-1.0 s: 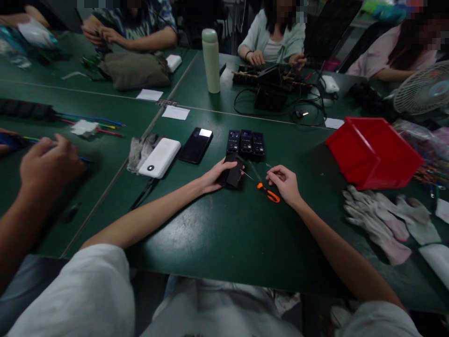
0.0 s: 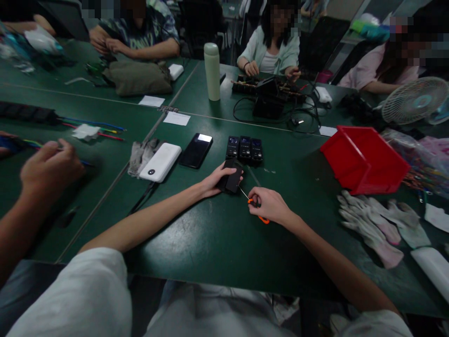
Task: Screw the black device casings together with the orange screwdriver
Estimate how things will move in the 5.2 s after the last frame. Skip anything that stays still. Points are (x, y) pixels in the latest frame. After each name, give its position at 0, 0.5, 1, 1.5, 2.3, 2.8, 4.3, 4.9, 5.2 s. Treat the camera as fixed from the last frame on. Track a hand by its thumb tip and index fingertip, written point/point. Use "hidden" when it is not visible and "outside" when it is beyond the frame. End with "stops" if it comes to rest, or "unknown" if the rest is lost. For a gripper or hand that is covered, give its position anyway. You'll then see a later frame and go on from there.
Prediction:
orange screwdriver: (255, 208) (271, 176) (254, 171) (254, 171) (255, 180) (257, 184) (261, 168) stops
left hand: (237, 170)/(238, 165) (233, 169)/(235, 163) (232, 165)/(236, 165) (229, 161)/(238, 168) (229, 162)/(239, 170) (232, 165)/(238, 163) (240, 182)/(239, 161) stops
right hand: (252, 206)/(250, 199) (267, 180)/(265, 176) (252, 171)/(250, 168) (251, 171)/(249, 170) (255, 185)/(253, 181) (257, 187)/(256, 183) (241, 176)/(247, 172) stops

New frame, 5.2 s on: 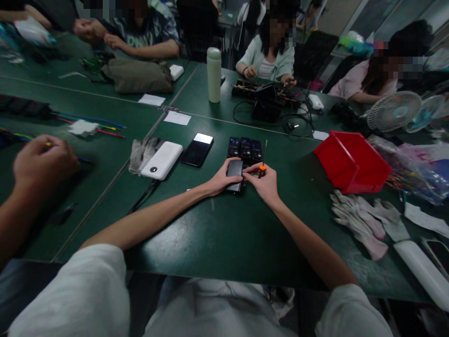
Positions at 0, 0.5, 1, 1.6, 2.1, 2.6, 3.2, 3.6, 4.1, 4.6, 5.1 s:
orange screwdriver: (262, 169) (262, 170) (258, 173) (268, 181) (271, 188) (270, 191) (274, 190) (274, 190) (274, 187) stops
right hand: (244, 173)/(248, 171) (245, 173)/(248, 173) (244, 174)/(246, 174) (263, 179)/(264, 176) (267, 191)/(269, 185) (268, 195)/(265, 188) (273, 194)/(270, 185) (273, 189)/(271, 190) (273, 190)/(273, 185) (274, 187)/(272, 191) (275, 186)/(273, 185)

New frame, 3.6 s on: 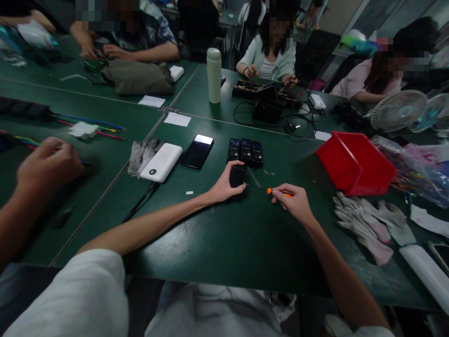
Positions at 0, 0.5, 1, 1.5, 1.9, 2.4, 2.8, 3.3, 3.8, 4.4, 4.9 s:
orange screwdriver: (275, 193) (277, 190) (276, 192) (276, 188) (275, 188) (276, 189) (278, 189) (279, 190) (276, 195) (279, 196) (284, 203)
black device casing: (237, 178) (239, 178) (240, 177) (239, 176) (241, 176) (241, 177) (242, 178) (243, 180) (240, 178) (243, 179) (248, 187)
left hand: (247, 188)/(244, 164) (246, 185)/(242, 163) (247, 187)/(243, 164) (237, 175)/(240, 159) (242, 178)/(240, 160) (246, 183)/(242, 162) (247, 185)/(242, 162) (247, 182)/(242, 162) (240, 174)/(238, 159) (243, 177)/(240, 160) (244, 177)/(240, 160)

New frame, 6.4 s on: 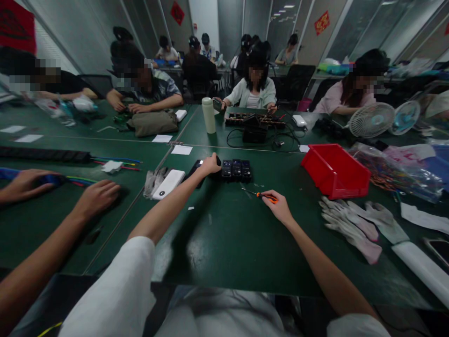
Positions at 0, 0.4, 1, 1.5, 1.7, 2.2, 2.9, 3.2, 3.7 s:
orange screwdriver: (262, 196) (257, 198) (242, 195) stops
black device casing: (236, 169) (236, 169) (236, 169) (242, 169) (248, 172) (252, 175) (230, 160) (239, 167) (239, 172)
black device casing: (246, 170) (246, 170) (246, 170) (253, 170) (258, 173) (267, 178) (243, 173) (251, 174) (249, 174)
left hand: (221, 168)/(216, 158) (224, 166)/(220, 159) (233, 169)/(229, 155) (242, 178)/(244, 160) (248, 183)/(250, 163) (254, 186)/(254, 160) (233, 171)/(234, 148) (242, 177)/(242, 156) (239, 182)/(241, 164)
right hand: (264, 198)/(261, 195) (260, 202)/(257, 197) (249, 190)/(251, 173) (249, 182)/(251, 159) (255, 184)/(257, 161) (265, 191)/(268, 167) (241, 186)/(243, 163) (249, 188)/(250, 165) (247, 187)/(249, 164)

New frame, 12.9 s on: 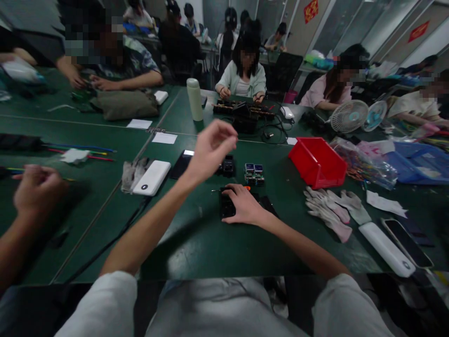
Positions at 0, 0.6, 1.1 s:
left hand: (238, 155)/(240, 149) (233, 215)/(237, 194) (233, 219)/(234, 195)
right hand: (225, 220)/(222, 192) (255, 189)/(256, 169) (261, 184)/(269, 162)

